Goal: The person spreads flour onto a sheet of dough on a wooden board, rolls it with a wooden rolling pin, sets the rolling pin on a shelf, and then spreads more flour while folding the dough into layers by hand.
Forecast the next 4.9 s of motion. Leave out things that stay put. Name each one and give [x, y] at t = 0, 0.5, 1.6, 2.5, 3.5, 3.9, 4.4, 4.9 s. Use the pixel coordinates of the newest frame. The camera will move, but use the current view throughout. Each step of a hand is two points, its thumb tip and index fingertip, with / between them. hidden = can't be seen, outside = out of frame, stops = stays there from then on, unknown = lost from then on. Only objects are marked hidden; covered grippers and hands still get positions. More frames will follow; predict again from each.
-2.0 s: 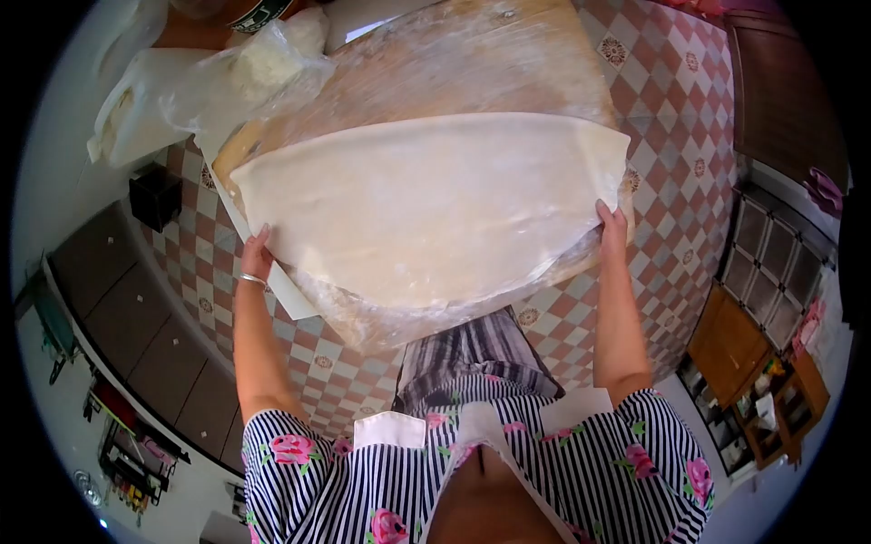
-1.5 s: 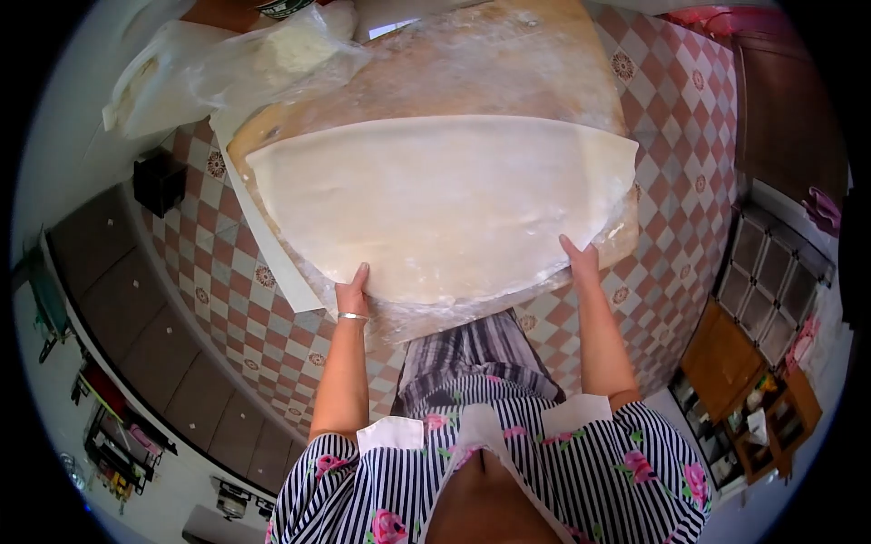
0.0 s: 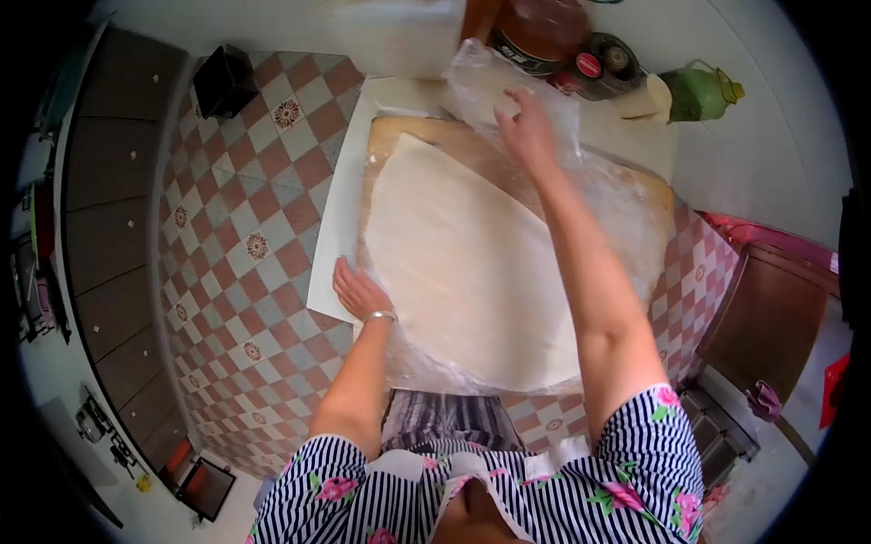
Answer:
right hand: [501, 115]/[512, 94] [495, 99]/[498, 93] [392, 184]/[410, 146] [422, 197]/[455, 165] [557, 281]/[591, 271] [591, 315]/[618, 311] [554, 240]/[559, 232] [515, 99]/[519, 94]

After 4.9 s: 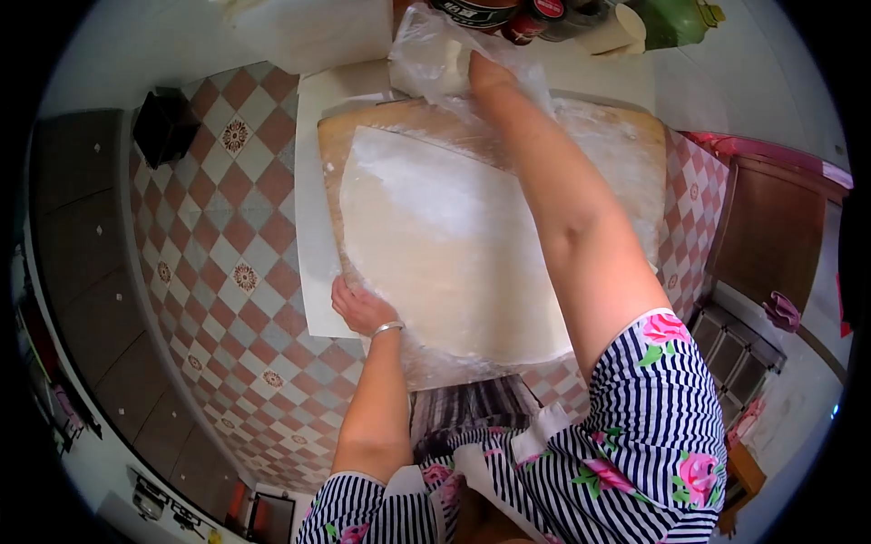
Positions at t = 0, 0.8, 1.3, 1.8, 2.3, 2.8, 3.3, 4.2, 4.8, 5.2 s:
right hand: [472, 58]/[475, 51] [485, 216]/[500, 186] [581, 255]/[613, 242] [628, 271]/[651, 266] [617, 258]/[641, 256] [375, 211]/[397, 164] [487, 221]/[523, 191] [623, 279]/[646, 272] [591, 278]/[620, 258] [634, 290]/[656, 289]

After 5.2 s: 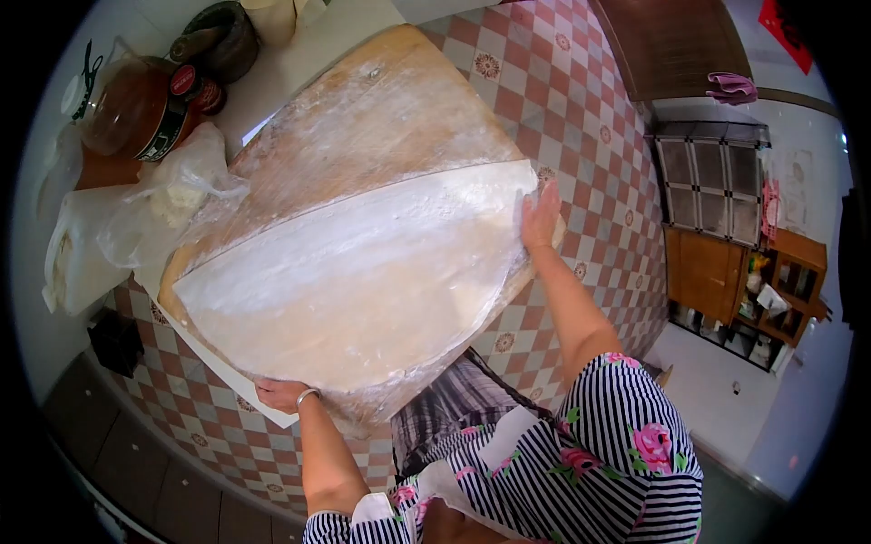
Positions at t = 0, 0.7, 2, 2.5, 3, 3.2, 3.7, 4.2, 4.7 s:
large pale dough sheet: [363, 276] [363, 276] [358, 268] [361, 267] [372, 310] [380, 324] [362, 252] [368, 245] [365, 235]
left hand: [257, 382]/[258, 383] [259, 381]/[258, 381] [366, 376]/[366, 356] [344, 368]/[353, 360] [368, 412]/[374, 404] [356, 419]/[365, 408] [271, 248]/[270, 240] [269, 234]/[263, 232] [256, 216]/[247, 213]
right hand: [522, 199]/[548, 179] [253, 311]/[242, 269] [406, 356]/[400, 347] [439, 350]/[427, 344] [462, 381]/[448, 379] [466, 382]/[452, 379] [369, 204]/[365, 190] [400, 188]/[399, 173] [398, 173]/[398, 159]

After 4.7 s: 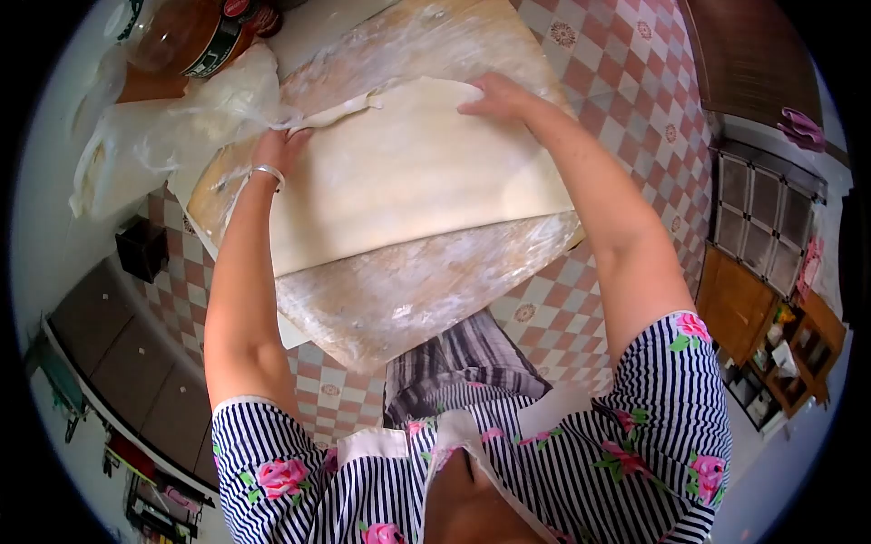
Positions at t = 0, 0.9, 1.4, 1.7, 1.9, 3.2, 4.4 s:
large pale dough sheet: [415, 170] [391, 160] [378, 163] [375, 164] [382, 157] [369, 158] [365, 158]
left hand: [307, 131]/[298, 128] [300, 130]/[279, 118] [280, 128]/[272, 128] [274, 133]/[265, 135] [270, 131]/[261, 138] [258, 165]/[249, 154] [244, 219]/[236, 210]
right hand: [461, 112]/[462, 99] [450, 97]/[456, 84] [448, 91]/[450, 84] [442, 91]/[447, 83] [447, 95]/[449, 81] [485, 106]/[490, 101] [489, 94]/[494, 87]

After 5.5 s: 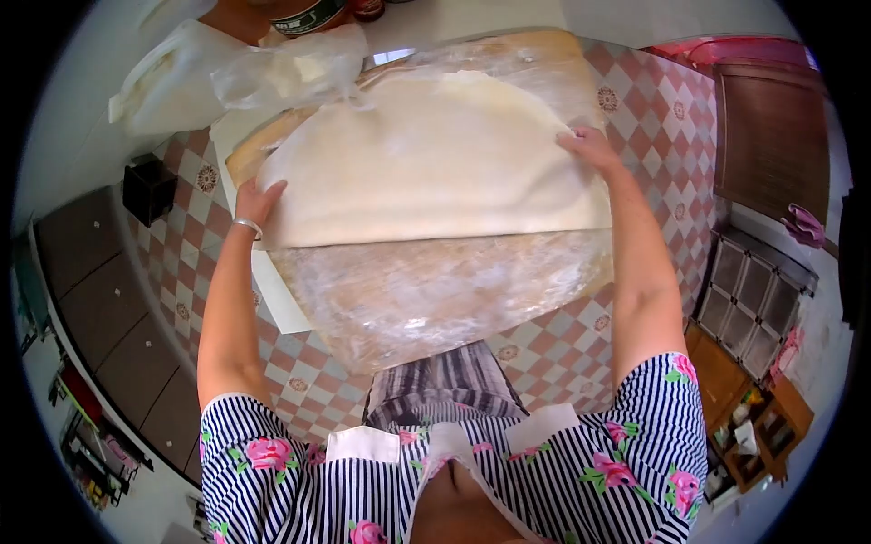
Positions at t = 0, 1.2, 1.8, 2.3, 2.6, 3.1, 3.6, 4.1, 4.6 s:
left hand: [282, 184]/[272, 177] [353, 234]/[329, 202] [292, 273]/[272, 282] stops
right hand: [556, 142]/[561, 143] [528, 216]/[545, 186] [350, 166]/[347, 136] [306, 67]/[308, 46] [298, 67]/[302, 51] [299, 55]/[303, 56] [444, 200]/[446, 186] [306, 241]/[301, 212] [393, 234]/[410, 198]

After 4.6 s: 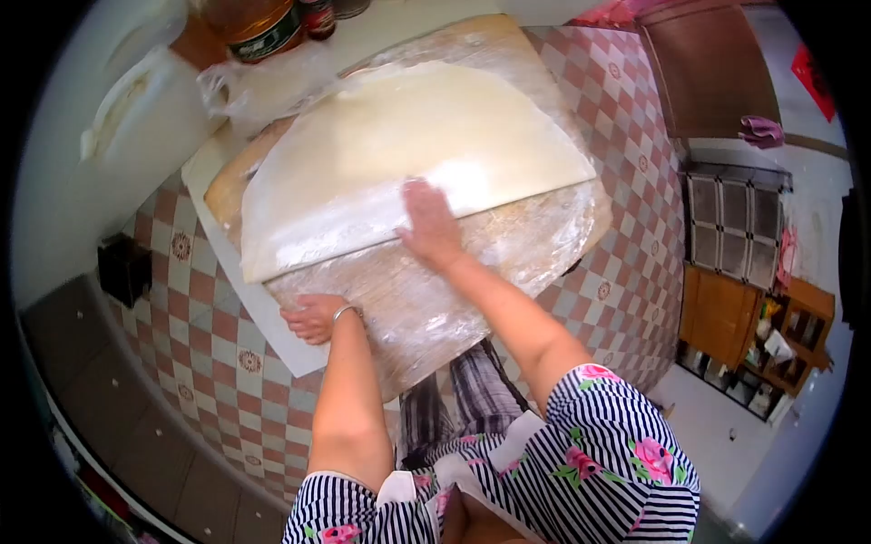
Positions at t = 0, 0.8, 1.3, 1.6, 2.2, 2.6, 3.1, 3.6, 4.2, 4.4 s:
right hand: [397, 227]/[407, 186] [470, 194]/[499, 163] [260, 304]/[245, 265] [334, 261]/[330, 217] [554, 178]/[573, 159] [562, 171]/[585, 161] [319, 279]/[309, 234] [285, 296]/[265, 259] [495, 177]/[509, 141] [444, 106]/[454, 67]

